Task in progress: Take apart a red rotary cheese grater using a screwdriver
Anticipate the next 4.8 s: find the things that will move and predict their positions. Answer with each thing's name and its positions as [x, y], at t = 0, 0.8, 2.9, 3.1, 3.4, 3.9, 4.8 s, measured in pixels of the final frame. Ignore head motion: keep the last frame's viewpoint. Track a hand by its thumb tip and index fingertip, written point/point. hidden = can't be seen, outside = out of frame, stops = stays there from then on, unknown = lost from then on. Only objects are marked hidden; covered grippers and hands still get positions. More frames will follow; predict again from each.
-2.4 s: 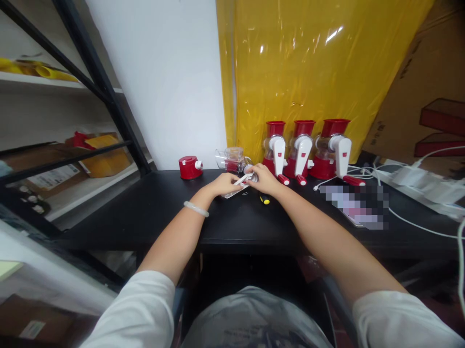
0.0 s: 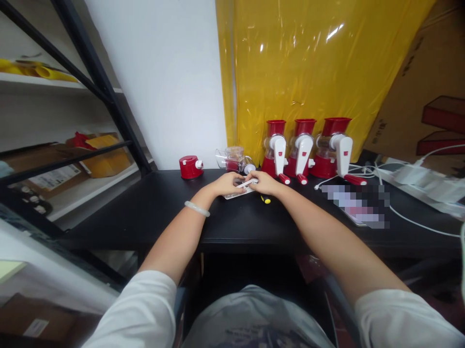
white crank handle with red grip: [240, 189] [242, 175] [245, 170] [243, 168] [241, 166] [245, 168] [194, 173]
left hand: [244, 192]/[246, 181] [248, 177]/[246, 171] [248, 183]/[246, 163] [247, 181]/[244, 162] [250, 181]/[242, 161] [250, 184]/[245, 161] [200, 176]/[198, 174]
right hand: [250, 186]/[246, 183] [257, 158]/[254, 161] [243, 164]/[256, 163] [244, 162]/[255, 163] [244, 164]/[255, 160] [244, 164]/[256, 159] [248, 159]/[255, 161]

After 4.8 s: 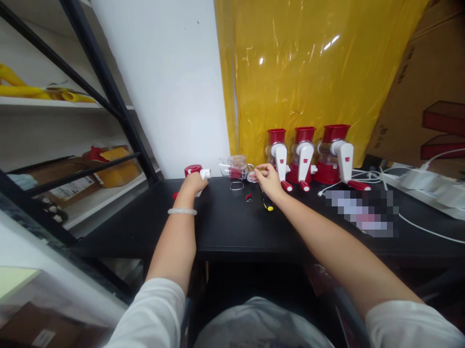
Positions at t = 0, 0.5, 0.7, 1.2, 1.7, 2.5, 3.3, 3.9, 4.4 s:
white crank handle with red grip: [200, 182] [202, 189] [202, 188] [204, 188] [203, 189] [204, 186] [188, 197] stops
clear plastic grater housing: [235, 171] [235, 171] [235, 171] [235, 171] [235, 171] [235, 171] [236, 169] [226, 170] [213, 174]
black and yellow screwdriver: [267, 202] [267, 202] [267, 202] [267, 202] [267, 202] [267, 202] hidden hidden [296, 155]
left hand: [205, 184]/[203, 182] [206, 195]/[202, 189] [205, 195]/[201, 190] [209, 190]/[202, 188] [209, 190]/[201, 187] [207, 190]/[201, 187] [240, 181]/[228, 173] [229, 169]/[224, 177] [219, 165]/[216, 170]
right hand: [251, 167]/[258, 169] [250, 169]/[255, 173] [250, 169]/[254, 174] [249, 169]/[254, 175] [248, 170]/[253, 176] [247, 170]/[252, 176] [256, 196]/[259, 185] [264, 194]/[265, 185] [290, 161]/[296, 155]

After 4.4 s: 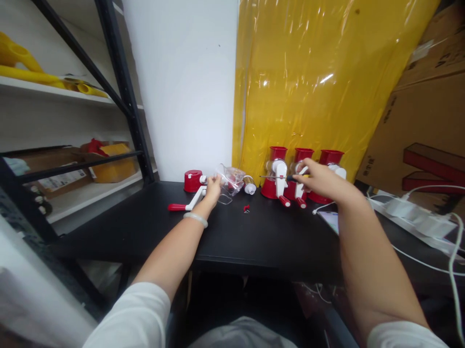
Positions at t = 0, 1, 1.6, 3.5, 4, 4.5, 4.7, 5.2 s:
clear plastic grater housing: [229, 182] [233, 194] [233, 198] hidden [237, 201] [239, 206] stops
black and yellow screwdriver: [298, 173] [296, 179] [292, 181] [292, 189] stops
left hand: [221, 173]/[218, 178] [227, 176]/[225, 183] [230, 179]/[228, 185] unknown
right hand: [291, 178]/[297, 173] [315, 161]/[319, 168] [308, 163]/[313, 167] [311, 167]/[310, 178] [313, 167]/[311, 178] [312, 170]/[316, 179] [313, 172]/[316, 179] [310, 175]/[313, 179]

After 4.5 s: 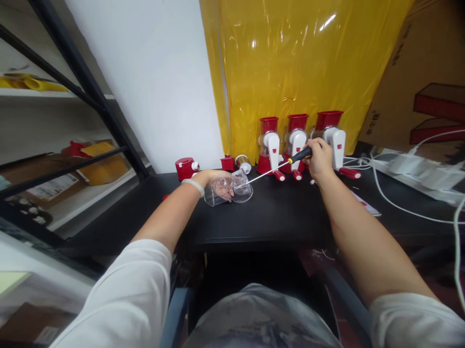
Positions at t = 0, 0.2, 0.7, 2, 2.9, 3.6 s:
clear plastic grater housing: [229, 189] [230, 189] [228, 189] [232, 184] [235, 181] [236, 181]
left hand: [241, 185]/[239, 190] [241, 183]/[240, 189] [229, 160]/[233, 172] [241, 183]/[245, 166] [241, 175]/[245, 163] [244, 171]/[245, 163]

